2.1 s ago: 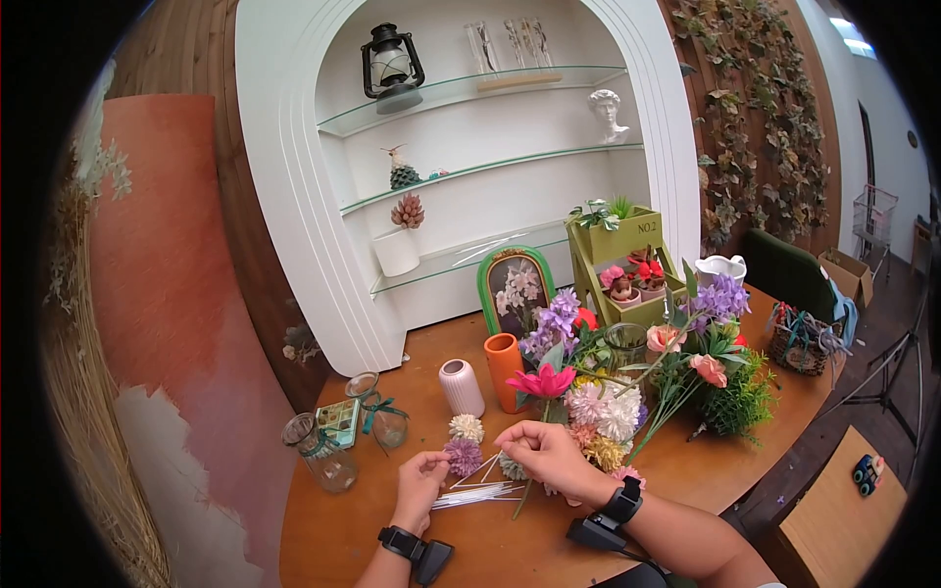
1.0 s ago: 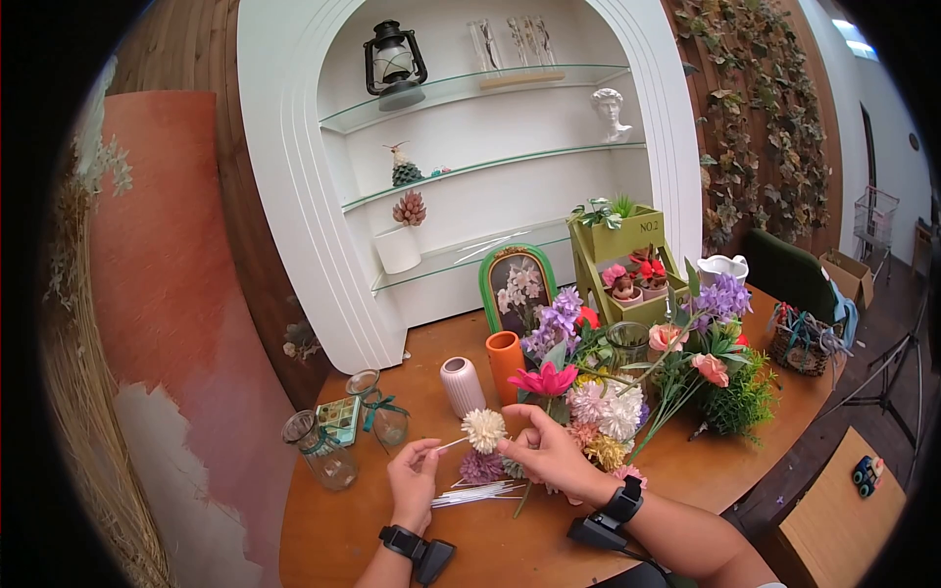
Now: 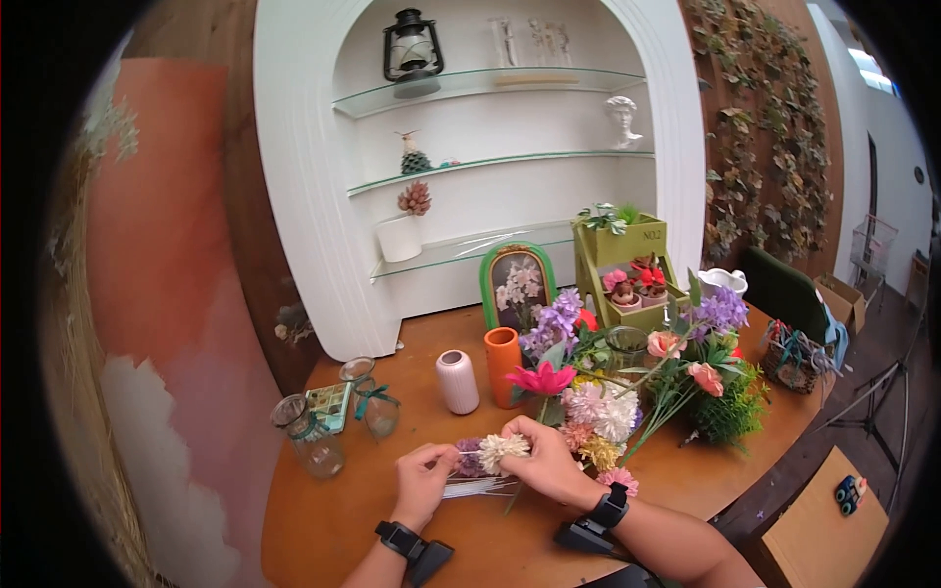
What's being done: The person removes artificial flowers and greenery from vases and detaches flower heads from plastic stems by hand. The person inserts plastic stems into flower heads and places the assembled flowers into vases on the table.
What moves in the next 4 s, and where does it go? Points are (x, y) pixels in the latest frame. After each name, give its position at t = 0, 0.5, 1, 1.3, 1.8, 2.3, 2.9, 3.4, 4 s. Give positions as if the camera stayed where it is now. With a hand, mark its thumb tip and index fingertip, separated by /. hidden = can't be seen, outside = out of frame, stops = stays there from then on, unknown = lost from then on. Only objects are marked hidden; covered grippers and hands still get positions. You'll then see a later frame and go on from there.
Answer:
cream pompom flower head: (503, 451) (529, 443) (539, 402) (502, 417) stops
thin white plastic stem: (468, 453) (477, 450) (455, 429) (476, 445) hidden hidden hidden hidden hidden
left hand: (454, 450)/(458, 452) (456, 449)/(460, 446) (435, 441)/(436, 442) (456, 457)/(454, 452) (443, 447)/(440, 453) (409, 436)/(417, 466) (403, 435)/(406, 469) stops
right hand: (497, 460)/(502, 445) (509, 460)/(512, 445) (511, 433)/(522, 402) (518, 425)/(522, 398) (511, 432)/(505, 428) (516, 432)/(506, 427) (706, 339)/(708, 316) (711, 346)/(704, 298) (724, 286)/(718, 281)

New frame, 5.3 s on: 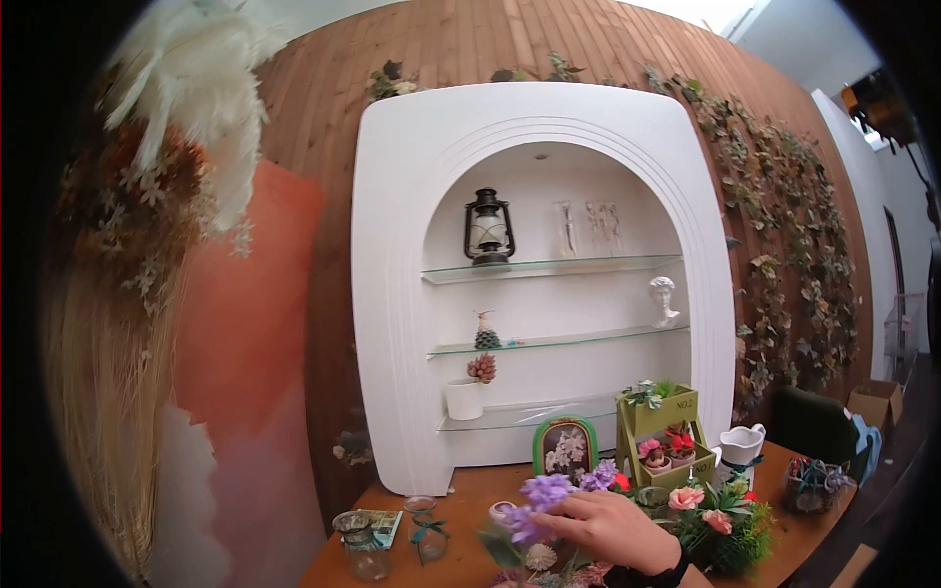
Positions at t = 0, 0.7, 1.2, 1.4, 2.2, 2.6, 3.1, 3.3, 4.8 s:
purple hyacinth sprig: (540, 507) (367, 447) (294, 421) (297, 424) (297, 458) (331, 484) stops
magenta dahlia with stem: (578, 528) (578, 528) (578, 528) (578, 528) (578, 528) (578, 528) (578, 528) (575, 527) (603, 440)
left hand: outside (413, 526)/(416, 526) (342, 479)/(338, 481) (338, 486)/(336, 487) (336, 508)/(330, 513) (370, 552)/(353, 556) outside outside outside
right hand: (567, 533)/(539, 518) (641, 528)/(633, 517) (637, 527)/(635, 514) (636, 525)/(633, 513) (625, 531)/(622, 518) (617, 534)/(613, 524) (629, 499)/(622, 491) (607, 519)/(597, 498) (616, 473)/(616, 469)

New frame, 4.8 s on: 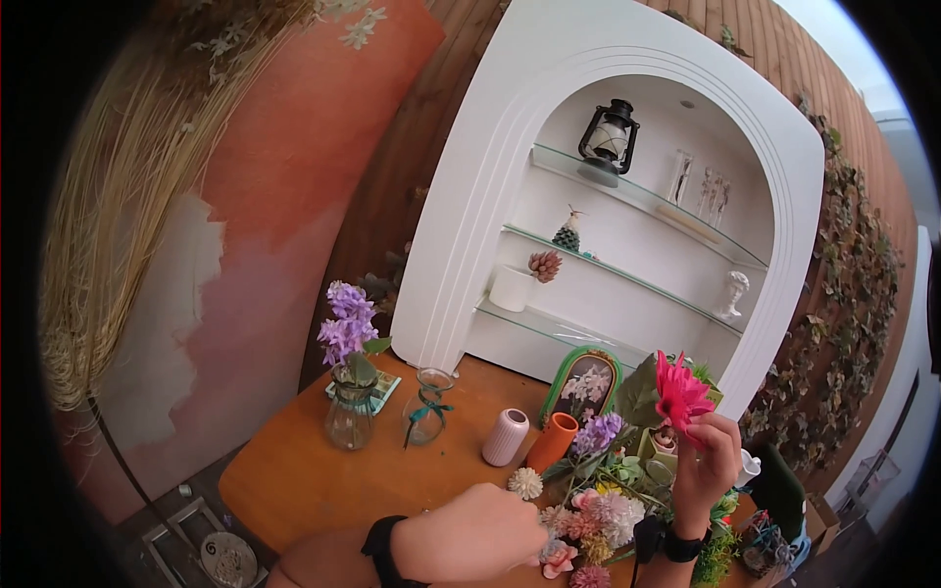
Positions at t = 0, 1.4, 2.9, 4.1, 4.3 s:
magenta dahlia with stem: (681, 394) (636, 376) (573, 407) stops
red rose with stem: hidden hidden hidden (592, 314) (512, 310)
right hand: (682, 433)/(691, 429) (636, 423)/(640, 397) (592, 476)/(589, 465) (600, 461)/(605, 431) (604, 456)/(601, 432)

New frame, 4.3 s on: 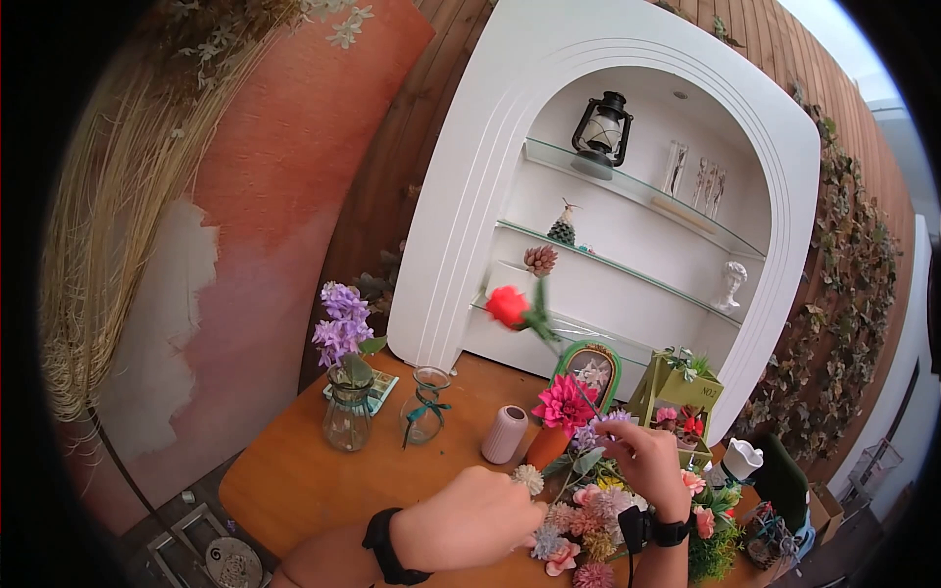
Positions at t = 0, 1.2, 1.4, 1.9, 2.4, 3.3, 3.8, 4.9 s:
red rose with stem: (507, 306) (491, 393) (498, 415) (399, 358) (394, 312) (449, 336) stops
left hand: (530, 542)/(513, 520) (550, 467)/(571, 409) (544, 467)/(563, 411) (476, 374)/(482, 347) (420, 354)/(431, 340) (451, 441)/(464, 419) (491, 494)/(505, 475) (496, 496)/(508, 473)
right hand: (603, 451)/(600, 428) (586, 464)/(593, 435) (586, 465)/(591, 430) (590, 463)/(595, 431) (595, 464)/(601, 432) (589, 470)/(592, 445) (620, 468)/(623, 448) (595, 470)/(597, 443)

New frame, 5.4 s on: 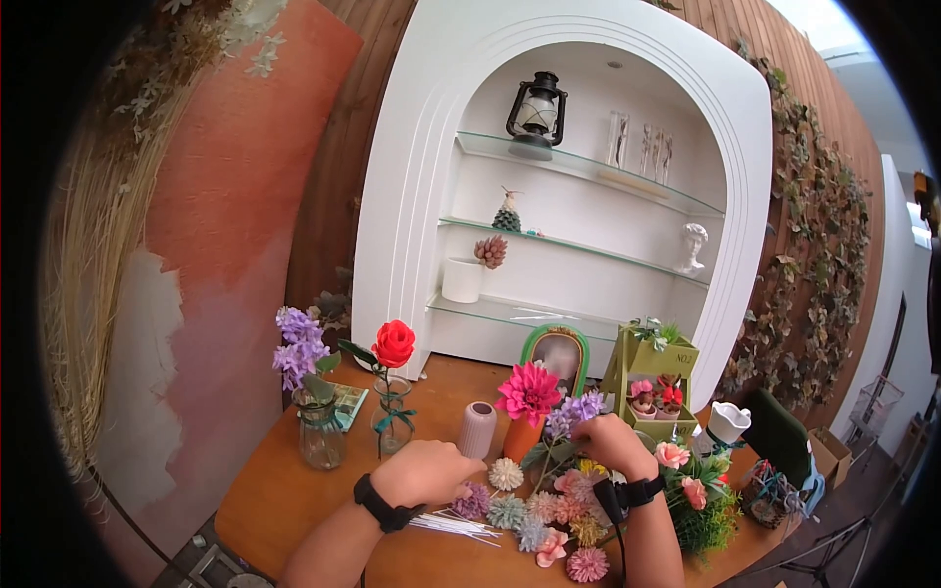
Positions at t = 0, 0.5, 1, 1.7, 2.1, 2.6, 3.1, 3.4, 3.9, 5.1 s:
lilac hydrangea with broad leaves: (578, 412) (589, 432) (614, 410) (666, 357) (669, 374) (641, 386) (641, 389) (625, 385) (561, 398) (557, 418)
left hand: (467, 494)/(478, 470) (504, 500)/(537, 464) (486, 500)/(510, 488) (485, 499)/(504, 498) (459, 476)/(484, 474) (447, 464)/(467, 463) (460, 466)/(474, 455) (453, 472)/(466, 447) (450, 475)/(457, 451) (466, 471)/(465, 450)
right hand: (581, 447)/(576, 438) (595, 421)/(589, 416) (600, 434)/(589, 426) (694, 413)/(717, 383) (653, 403)/(725, 349) (647, 410)/(678, 367) (650, 411)/(677, 395) (640, 407)/(664, 392) (596, 419)/(600, 401) (593, 435)/(592, 408)

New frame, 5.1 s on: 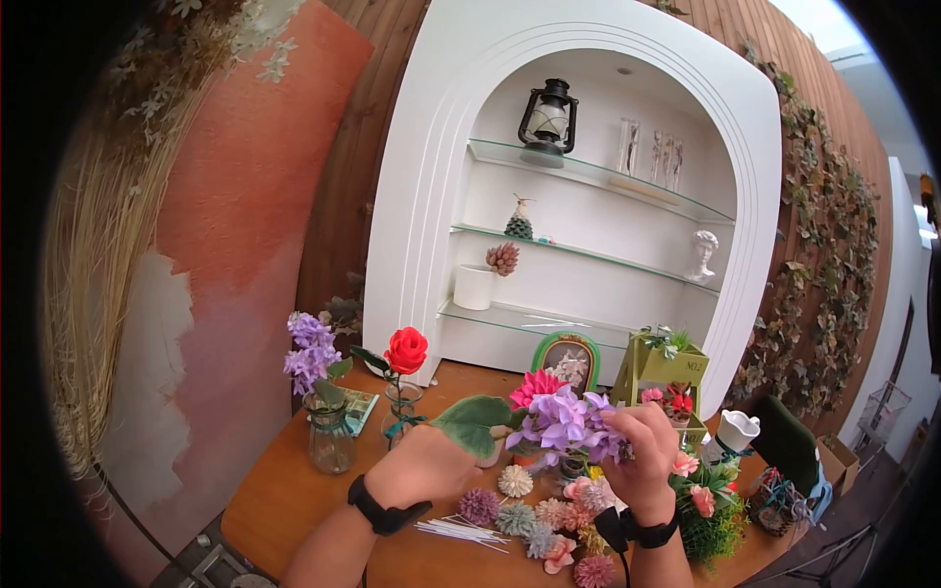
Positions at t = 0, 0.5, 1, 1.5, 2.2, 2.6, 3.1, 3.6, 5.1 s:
lilac hydrangea with broad leaves: (569, 426) (574, 421) (555, 417) (561, 406) (509, 384) stops
purple hyacinth sprig: (566, 429) (566, 429) (566, 429) (566, 429) (566, 429) (566, 429) (566, 429) (572, 410) (711, 288)
left hand: (476, 478)/(476, 457) (467, 479)/(482, 452) (463, 485)/(476, 460) (464, 488)/(478, 460) (468, 489)/(479, 462) (468, 493)/(480, 466) stops
right hand: (603, 444)/(604, 417) (602, 445)/(598, 425) (576, 442)/(569, 428) (573, 424)/(590, 404) (581, 417)/(594, 400) (616, 440)/(618, 436) (605, 468)/(607, 458) (618, 443)/(610, 438) (687, 396)/(693, 392)

